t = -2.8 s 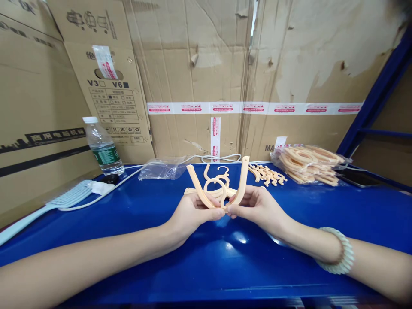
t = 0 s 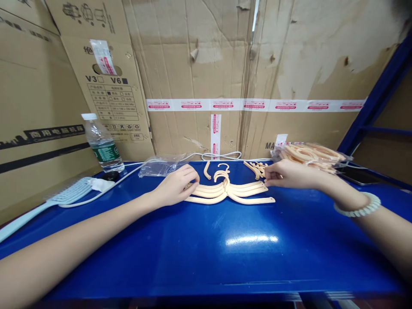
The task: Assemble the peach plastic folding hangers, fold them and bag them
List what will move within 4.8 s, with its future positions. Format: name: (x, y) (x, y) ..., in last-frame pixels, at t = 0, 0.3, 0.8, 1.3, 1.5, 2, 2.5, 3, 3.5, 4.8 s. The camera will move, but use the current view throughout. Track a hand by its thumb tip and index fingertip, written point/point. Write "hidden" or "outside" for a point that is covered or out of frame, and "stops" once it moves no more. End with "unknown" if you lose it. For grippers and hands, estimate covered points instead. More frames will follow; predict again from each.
peach plastic hanger arm: (206, 170) (206, 170) (205, 172) (208, 163) (209, 160) (212, 176) (199, 193) (200, 206) (200, 204) (200, 195)
peach plastic hanger hook: (225, 166) (225, 166) (225, 164) (230, 156) (236, 154) (235, 196) (245, 199) (238, 190) (241, 190) (217, 181)
left hand: (196, 182)/(196, 186) (193, 178)/(198, 180) (205, 176)/(211, 176) (212, 168)/(211, 171) (212, 164)/(213, 166) (218, 190)/(208, 172) (226, 207)/(216, 203) (228, 215)/(221, 214) (230, 216)/(222, 216) (232, 211)/(224, 208)
right hand: (266, 184)/(273, 185) (263, 171)/(266, 174) (232, 173)/(222, 168) (227, 160)/(229, 161) (239, 155)/(239, 157) (237, 192)/(233, 193) (236, 206)/(237, 198) (231, 211)/(230, 209) (231, 213)/(235, 210) (258, 171)/(254, 176)

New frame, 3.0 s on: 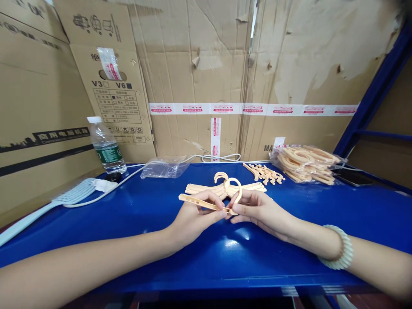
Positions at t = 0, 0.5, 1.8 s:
peach plastic hanger arm: (202, 203) (203, 201) (202, 194)
peach plastic hanger hook: (238, 187) (241, 187) (218, 180)
right hand: (231, 208)/(230, 207) (231, 210)/(235, 208) (257, 172)/(253, 177)

